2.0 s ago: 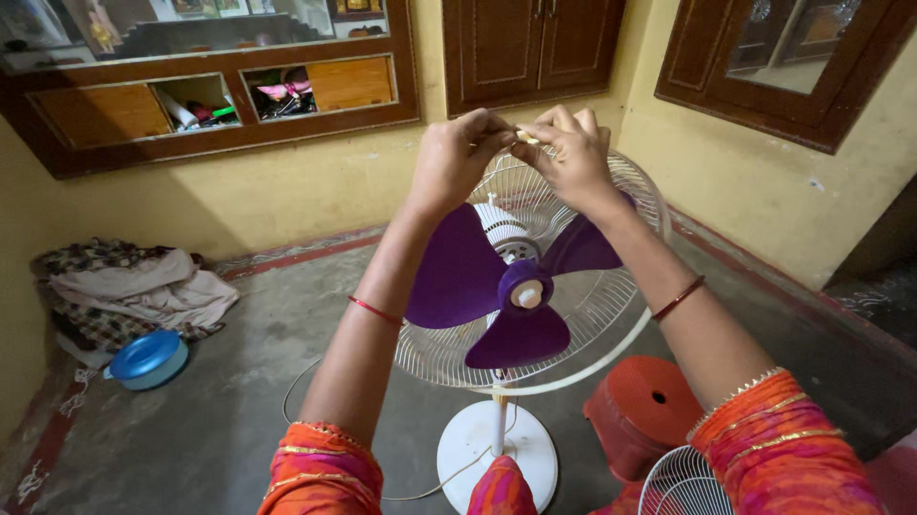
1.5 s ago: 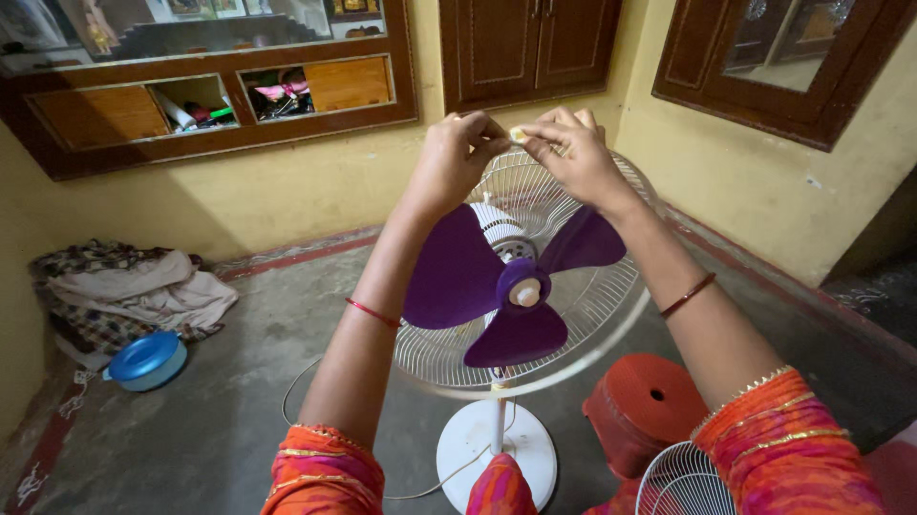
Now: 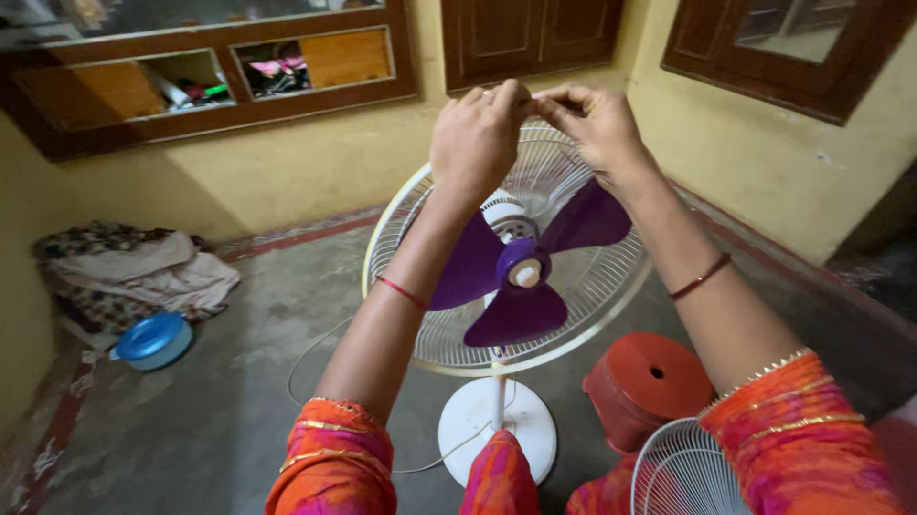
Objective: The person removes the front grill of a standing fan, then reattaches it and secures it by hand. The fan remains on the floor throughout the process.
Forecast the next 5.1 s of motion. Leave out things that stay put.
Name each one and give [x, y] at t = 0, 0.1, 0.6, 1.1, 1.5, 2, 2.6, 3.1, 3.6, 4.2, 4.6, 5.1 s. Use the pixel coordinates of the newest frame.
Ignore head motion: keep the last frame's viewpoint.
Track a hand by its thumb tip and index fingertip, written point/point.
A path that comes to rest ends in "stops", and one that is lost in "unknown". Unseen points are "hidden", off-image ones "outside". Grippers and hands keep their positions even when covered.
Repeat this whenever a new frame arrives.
cream plastic fan rim ring: [510, 249] [510, 248] [513, 243] [509, 242] [509, 243] [509, 242] [528, 245] [526, 247] [527, 245] stops
left hand: [530, 105]/[517, 106] [532, 106]/[517, 105] [528, 118]/[524, 102] [530, 115]/[522, 96] [529, 117]/[520, 92] [517, 119]/[513, 90] [500, 121]/[507, 85] [505, 124]/[504, 105] [508, 127]/[506, 109] [510, 129]/[506, 109] [503, 135]/[509, 116] [496, 140]/[499, 122]
right hand: [541, 105]/[532, 102] [540, 104]/[534, 102] [563, 81]/[565, 74] [564, 85]/[549, 51] [554, 82]/[557, 73] [538, 104]/[535, 101] [531, 110]/[527, 109] [536, 112]/[533, 108] [534, 108]/[534, 107] [545, 120]/[538, 112] [541, 123]/[537, 115] [535, 127]/[533, 119]

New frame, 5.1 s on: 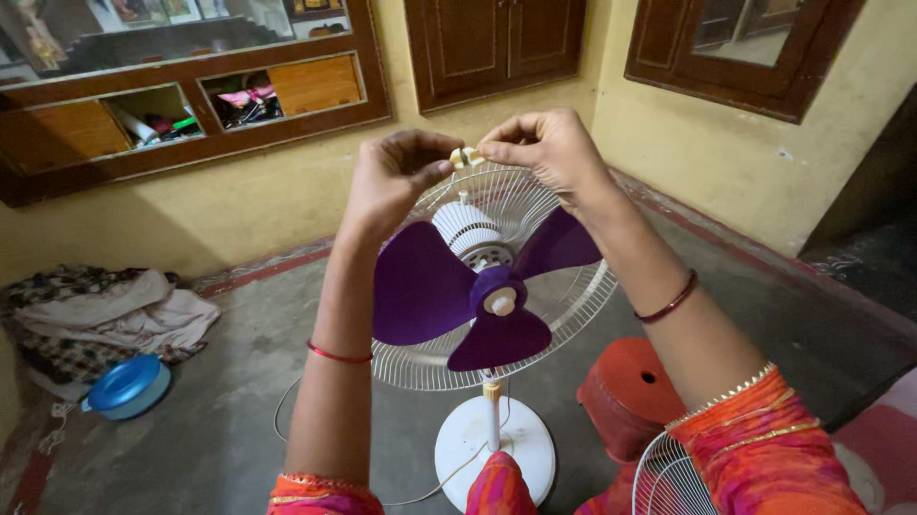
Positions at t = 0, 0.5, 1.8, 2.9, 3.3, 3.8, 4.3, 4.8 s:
cream plastic fan rim ring: [487, 263] [488, 263] [477, 271] [482, 264] [499, 250] [491, 249] [496, 242] [495, 243]
left hand: [451, 166]/[453, 148] [456, 167]/[452, 142] [489, 152]/[489, 148] [487, 151]/[481, 145] [483, 149]/[483, 137] [484, 143]/[477, 133] [482, 141]/[476, 131] [477, 139]/[479, 131]
right hand: [489, 152]/[487, 144] [479, 153]/[483, 147] [515, 156]/[504, 140] [625, 218]/[613, 216] [629, 217]/[628, 208] [595, 272]/[593, 270] [493, 361]/[476, 357] [441, 392]/[442, 367]

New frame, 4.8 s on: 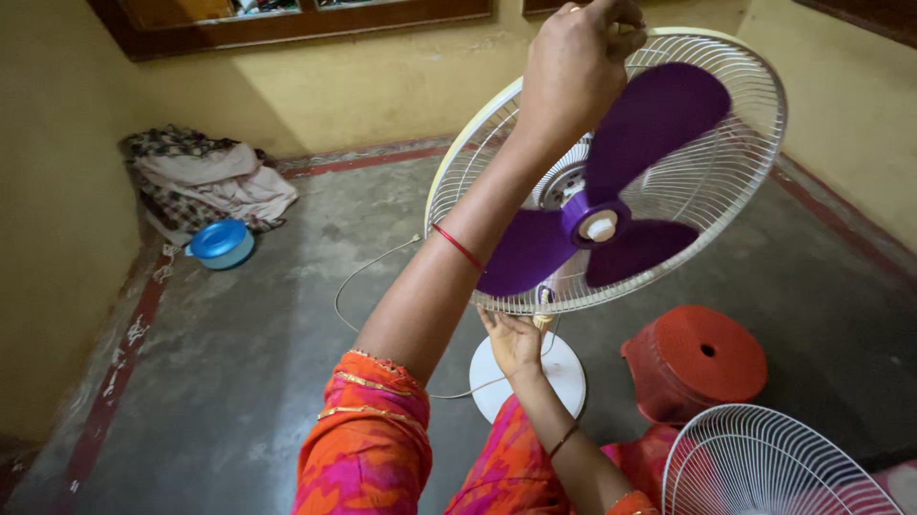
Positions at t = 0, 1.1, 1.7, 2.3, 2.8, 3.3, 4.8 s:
cream plastic fan rim ring: [605, 170] [602, 171] [601, 172] [595, 178] [581, 187] [575, 192] [570, 198]
left hand: [629, 33]/[634, 22] [626, 33]/[624, 24] [626, 34]/[633, 17] [626, 36]/[628, 28] [625, 41]/[620, 32] [620, 44]/[618, 35] [617, 42]/[613, 29]
right hand: [504, 315]/[509, 292] [501, 312]/[504, 302] [501, 318]/[503, 310] [537, 318]/[540, 307] [652, 296]/[643, 290] [648, 293]/[640, 295] [758, 181]/[773, 171]

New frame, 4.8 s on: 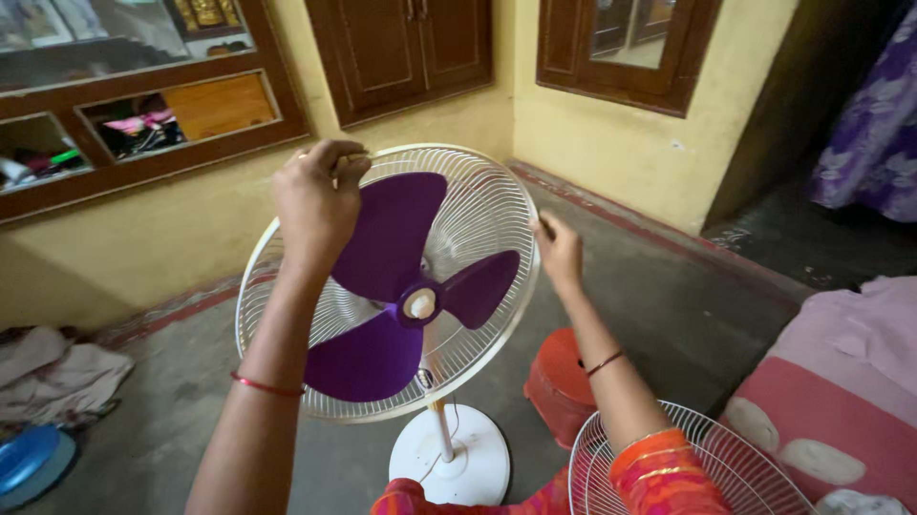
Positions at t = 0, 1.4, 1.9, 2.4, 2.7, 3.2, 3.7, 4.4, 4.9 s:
cream plastic fan rim ring: [390, 282] [398, 278] [401, 282] [404, 284] [404, 286] [409, 286] [410, 282] [430, 283] [416, 280]
left hand: [363, 159]/[356, 150] [368, 164]/[361, 151] [373, 164]/[355, 145] [365, 174]/[367, 148] [367, 176]/[362, 144] [371, 174]/[363, 148] [376, 169]/[370, 150] [381, 165]/[365, 162] [385, 168]/[371, 161]
right hand: [534, 223]/[540, 212] [450, 163]/[443, 134] [380, 151]/[378, 148] [389, 146]/[385, 147] [386, 154]/[382, 150] [397, 173]/[385, 155] [391, 171]/[378, 139] [395, 161]/[366, 151] [389, 170]/[369, 152]

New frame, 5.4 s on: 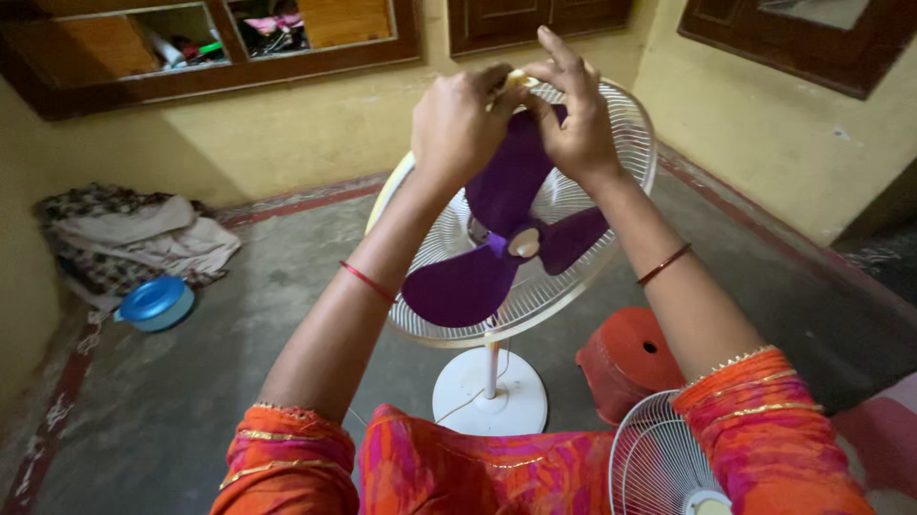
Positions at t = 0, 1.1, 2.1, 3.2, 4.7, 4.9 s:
white wire front grill with yellow badge: [681, 469] [681, 469] [681, 469] [681, 469] outside outside
right hand: [523, 94]/[543, 30] [570, 290]/[565, 285] [515, 325]/[511, 316] [607, 260]/[590, 255] [601, 462]/[615, 446] [607, 455]/[630, 443]

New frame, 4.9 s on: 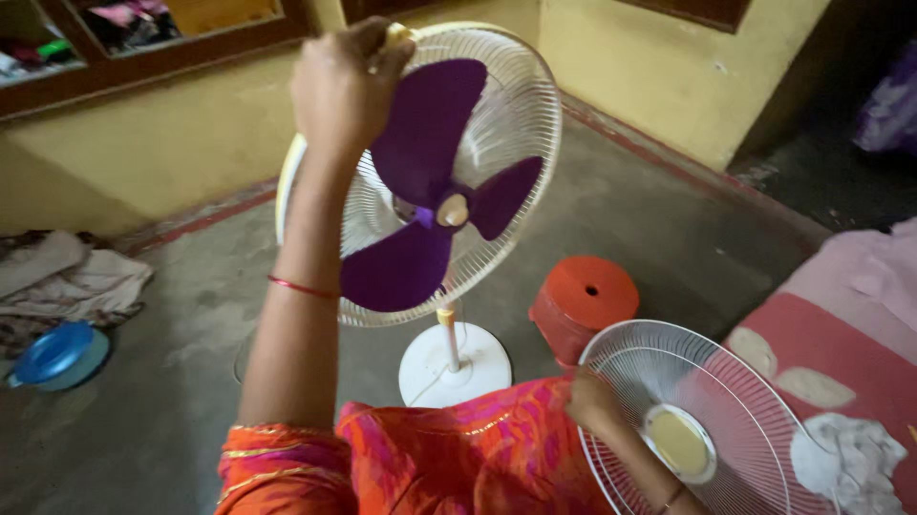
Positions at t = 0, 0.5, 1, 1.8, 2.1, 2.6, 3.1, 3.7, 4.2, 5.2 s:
cream plastic fan rim ring: [420, 172] [422, 180] [421, 177] [448, 165] [446, 170] [445, 170] [448, 169] [442, 174] [443, 169] [434, 170]
white wire front grill with yellow badge: [691, 433] [706, 380] [481, 298] [438, 208] [436, 202] [439, 199] [446, 197] [445, 196] [448, 192] [450, 189]
left hand: [411, 40]/[390, 28] [419, 44]/[400, 30] [408, 38]/[393, 26] [407, 41]/[392, 32] [407, 45]/[389, 32] [404, 41]/[384, 29] [399, 38]/[384, 22] [387, 38]/[375, 24] [388, 30]/[373, 23] [384, 34]/[369, 18]
right hand: [562, 393]/[579, 378] [739, 272]/[741, 265] [572, 250]/[598, 176] [458, 155]/[503, 74] [422, 135]/[467, 57] [404, 121]/[451, 45] [396, 105]/[443, 49] [383, 72]/[417, 3] [377, 29]/[415, 28] outside/[418, 19]

